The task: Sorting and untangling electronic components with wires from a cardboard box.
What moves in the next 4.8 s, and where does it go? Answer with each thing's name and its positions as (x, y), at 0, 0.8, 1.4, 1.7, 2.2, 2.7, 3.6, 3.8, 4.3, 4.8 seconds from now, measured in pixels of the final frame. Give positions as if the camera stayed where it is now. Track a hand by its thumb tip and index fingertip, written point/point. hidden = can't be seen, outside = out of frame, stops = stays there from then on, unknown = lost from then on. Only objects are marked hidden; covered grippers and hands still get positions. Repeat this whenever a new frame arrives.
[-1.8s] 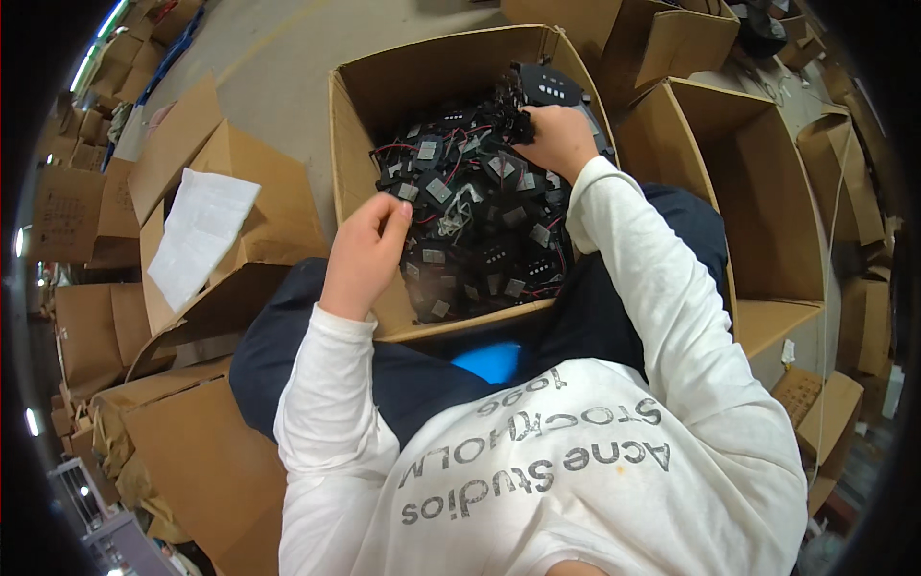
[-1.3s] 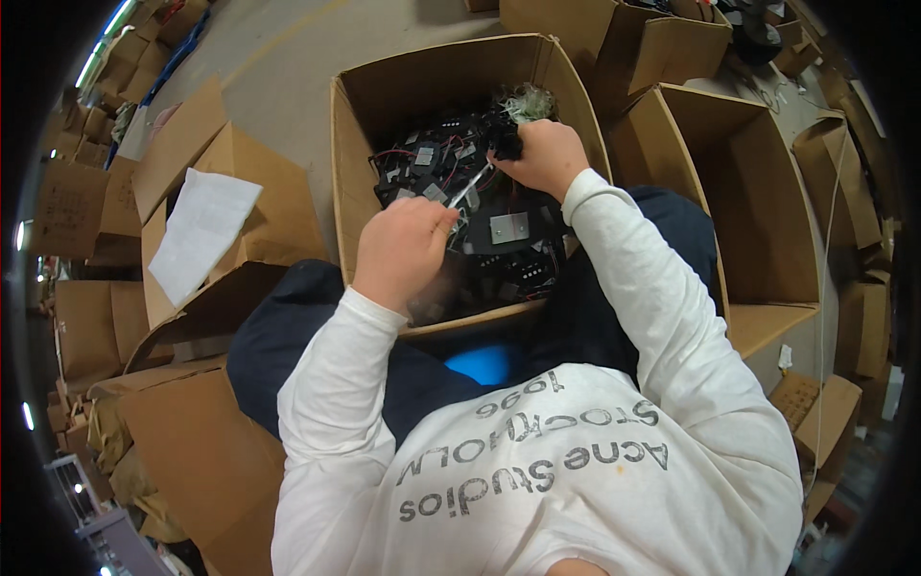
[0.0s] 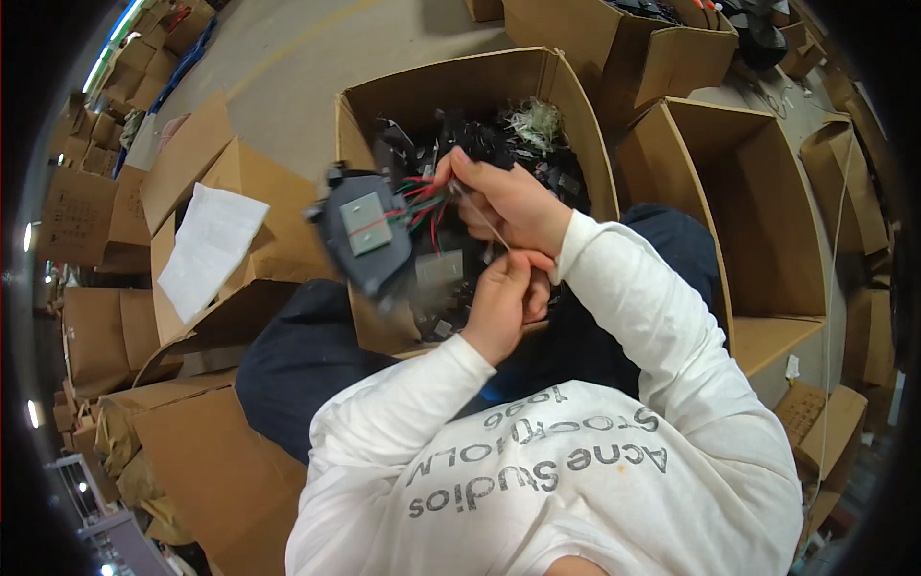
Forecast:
bundle of black wired modules: (403, 223) (467, 339) (488, 393) (477, 418) (470, 397) (457, 392) (463, 394) (466, 394) (476, 392) (468, 394)
pale tie strip: (482, 219) (450, 338) (486, 370) (491, 381) hidden hidden hidden hidden (476, 344) (470, 354)
left hand: (517, 253)/(546, 267) (424, 361)/(412, 358) (481, 402)/(480, 395) (473, 408)/(470, 400) (469, 400)/(463, 391) (459, 372)/(461, 360) (480, 377)/(480, 357) (482, 368)/(481, 354) (453, 334)/(451, 337) (458, 367)/(453, 363)
right hand: (465, 150)/(453, 188) (510, 358)/(476, 331) (500, 366)/(517, 358) (499, 412)/(507, 408) (496, 389)/(472, 377) (481, 378)/(472, 369) (496, 391)/(486, 383) (496, 394)/(487, 385) (511, 374)/(517, 369) (493, 378)/(490, 367)

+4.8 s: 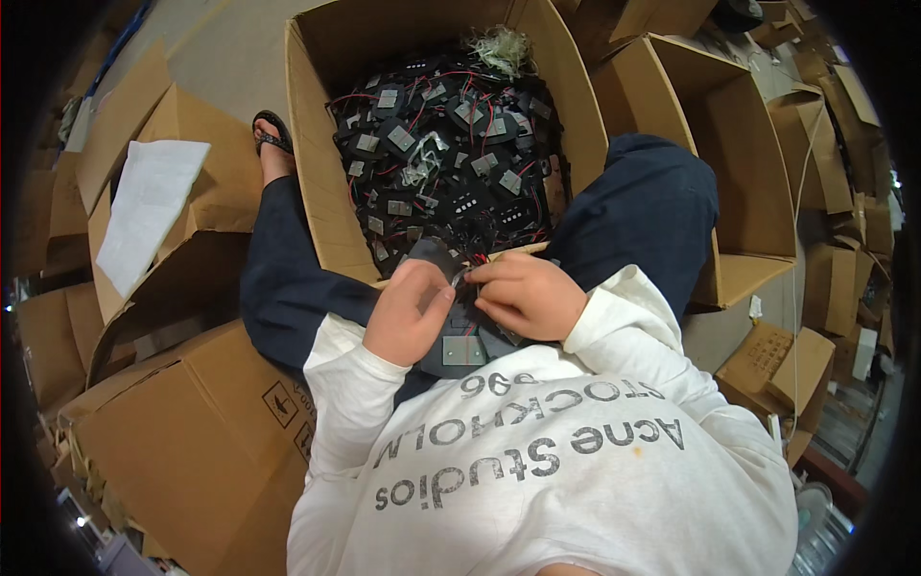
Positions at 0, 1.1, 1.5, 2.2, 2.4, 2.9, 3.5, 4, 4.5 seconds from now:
left hand: (447, 294)/(441, 289) (457, 295)/(460, 285) (464, 293)/(456, 290) (461, 279)/(464, 267) (464, 278)/(464, 271) (460, 284)/(459, 274) (462, 278)/(464, 272) (467, 280)/(468, 269) (464, 293)/(461, 285)
right hand: (491, 302)/(486, 290) (485, 297)/(478, 286) (484, 292)/(485, 285) (488, 303)/(486, 293) (490, 294)/(483, 284) (486, 285)/(492, 275) (482, 285)/(489, 275) (487, 297)/(492, 287) (491, 295)/(505, 294)

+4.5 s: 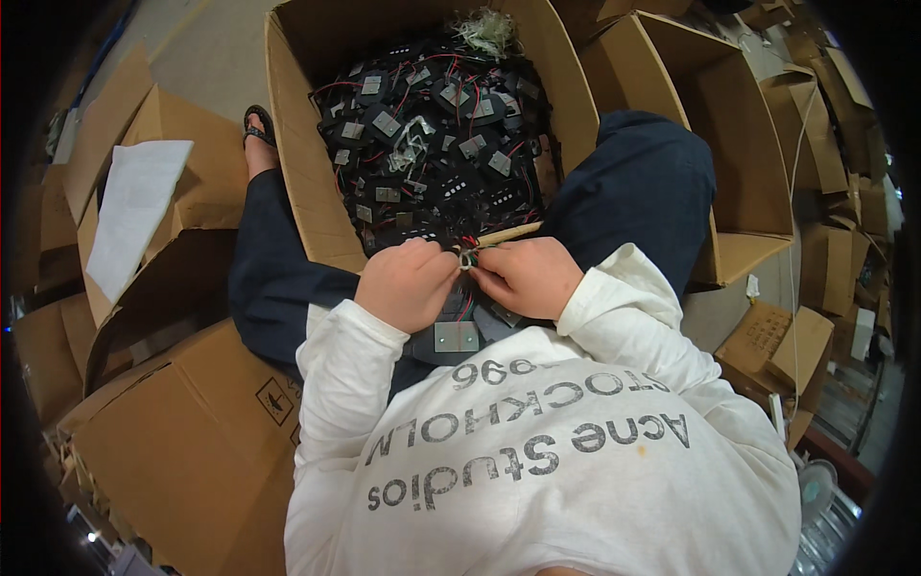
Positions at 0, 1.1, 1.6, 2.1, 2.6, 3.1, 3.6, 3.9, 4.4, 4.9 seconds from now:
bundle of black wired modules: (460, 317) (738, 91) (712, 100) (687, 110) stops
small clump of pale tie strips: (409, 147) (417, 137) (415, 133) (479, 26) hidden hidden hidden hidden hidden hidden
bunch of black wired modules: hidden hidden hidden hidden hidden (423, 97) (383, 181) (321, 188) (328, 182) (472, 108)
pale tie strip: hidden hidden hidden hidden hidden outside outside (536, 10) (536, 27) hidden
left hand: (454, 275)/(450, 268) (421, 183)/(417, 166) (405, 148)/(401, 142) (469, 30)/(461, 13) (442, 84)/(430, 81) (403, 101)/(397, 97) (327, 203)/(326, 190) (296, 210)/(296, 204) (293, 200)/(293, 189) (442, 92)/(457, 73)
right hand: (482, 276)/(498, 275) (757, 109)/(752, 122) outside outside (553, 7)/(549, 11) (570, 1)/outside outside (486, 62)/(489, 61) (537, 20)/(532, 9) (464, 114)/(421, 56)

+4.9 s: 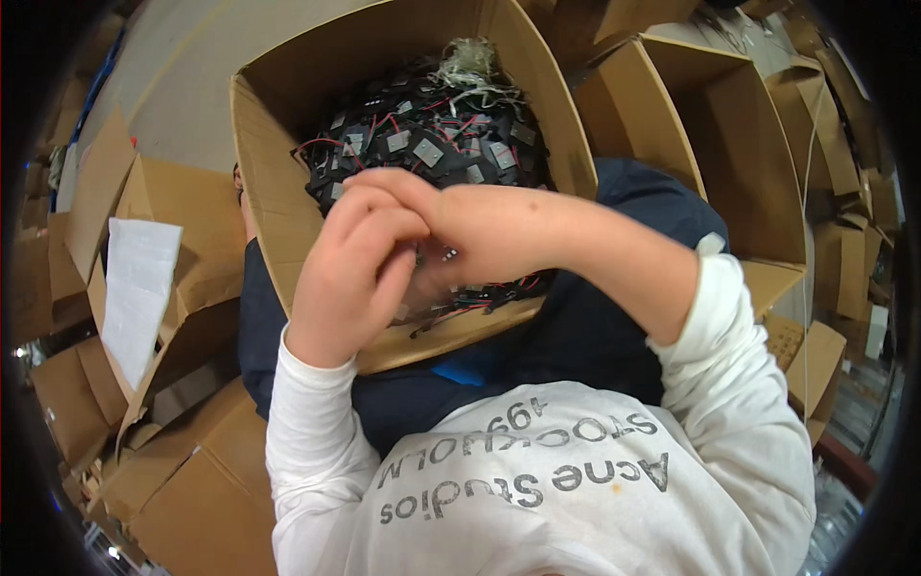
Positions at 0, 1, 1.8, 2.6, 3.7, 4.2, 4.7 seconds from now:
bunch of black wired modules: (439, 256) (478, 65) (482, 100) (447, 110) (478, 88) (460, 122) (422, 153)
black module with wires: hidden hidden hidden hidden (343, 199) (386, 243) hidden
left hand: (403, 242)/(415, 221) (362, 140)/(353, 152) (318, 146)/(313, 128) (346, 139)/(338, 140) (360, 181)/(359, 185) (360, 224)/(354, 231) (397, 176)/(413, 167)
right hand: (433, 257)/(376, 185) (492, 74)/(484, 52) (492, 100)/(479, 93) (462, 114)/(436, 76) (474, 91)/(482, 98) (463, 120)/(478, 121) (407, 164)/(403, 158)

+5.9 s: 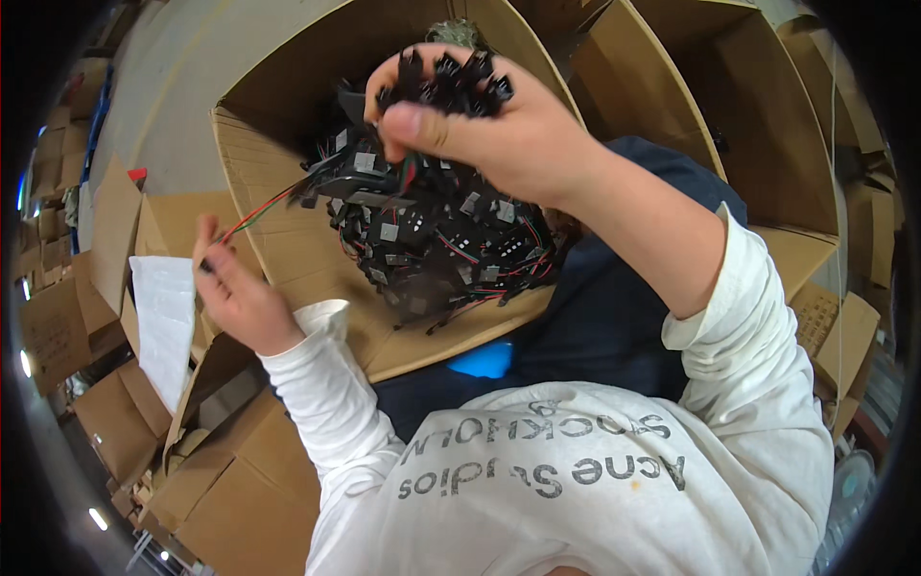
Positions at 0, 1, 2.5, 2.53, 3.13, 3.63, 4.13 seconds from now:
bunch of black wired modules: (417, 122) (443, 39) (461, 32) (454, 39) outside (546, 71) (509, 75)
black module with wires: hidden (346, 213) (345, 263) (345, 264) hidden hidden hidden
black module with wires: hidden hidden hidden hidden hidden (440, 163) (362, 253)
left hand: (211, 249)/(217, 222) (340, 179)/(337, 190) (308, 217)/(303, 222) (313, 216)/(305, 223) (405, 91)/(404, 94) (437, 166)/(427, 159) (339, 233)/(329, 212)
right hand: (379, 125)/(370, 117) (433, 66)/(431, 53) (463, 48)/(457, 28) (458, 65)/(438, 41) (474, 3)/(468, 1) outside (487, 13)/(482, 16)

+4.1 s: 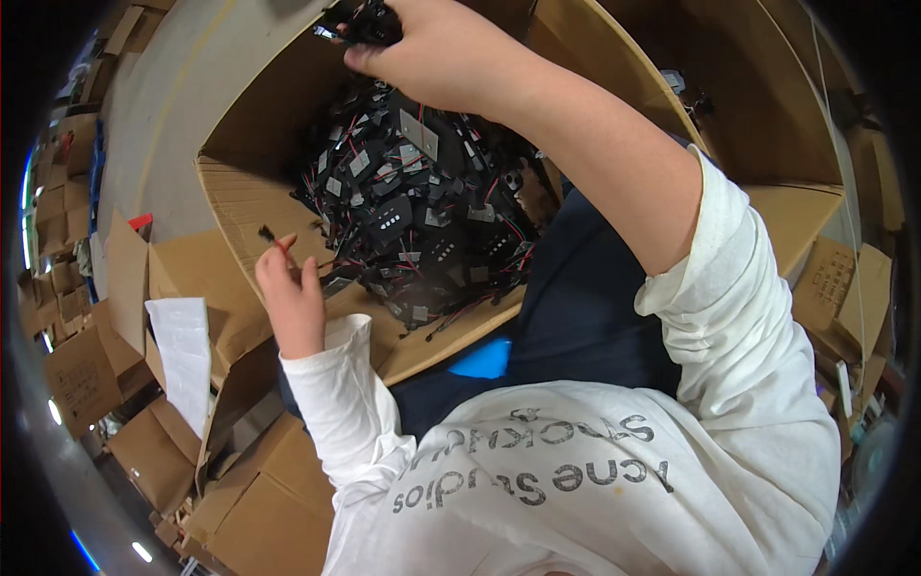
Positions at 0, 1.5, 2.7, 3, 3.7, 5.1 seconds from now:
bunch of black wired modules: (396, 94) (435, 54) (345, 153) (347, 25) (429, 95) (342, 132)
left hand: (311, 261)/(299, 245) (434, 156)/(431, 127) (296, 184)/(291, 156) (444, 175)/(426, 162) (292, 253)/(285, 252) (358, 250)/(364, 262)
right hand: (351, 46)/(360, 46) outside (345, 181)/(336, 160) (337, 54)/(339, 41) outside (350, 142)/(348, 127)

